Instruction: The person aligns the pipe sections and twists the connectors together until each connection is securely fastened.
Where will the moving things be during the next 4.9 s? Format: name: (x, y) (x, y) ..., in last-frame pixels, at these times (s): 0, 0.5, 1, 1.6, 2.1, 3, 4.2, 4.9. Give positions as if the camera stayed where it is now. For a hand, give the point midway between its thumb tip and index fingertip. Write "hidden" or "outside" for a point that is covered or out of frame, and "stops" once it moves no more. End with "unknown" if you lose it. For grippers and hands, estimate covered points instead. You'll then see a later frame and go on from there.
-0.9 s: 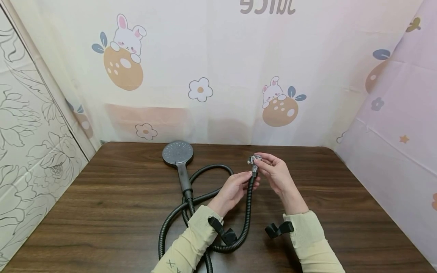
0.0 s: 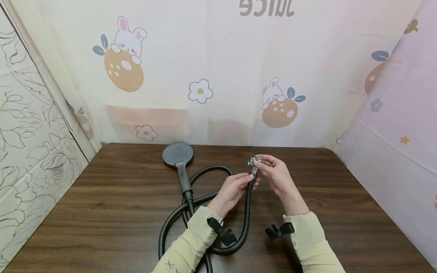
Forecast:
chrome valve fitting: (255, 162) (255, 162) (255, 162) (256, 163) (257, 165) (254, 169) (252, 177) (251, 179)
left hand: (263, 177) (262, 177) (262, 177) (261, 181) (260, 185) (258, 187) (255, 191) (253, 193)
right hand: (263, 160) (263, 161) (264, 160) (265, 161) (264, 164) (264, 167) (263, 174) (263, 176)

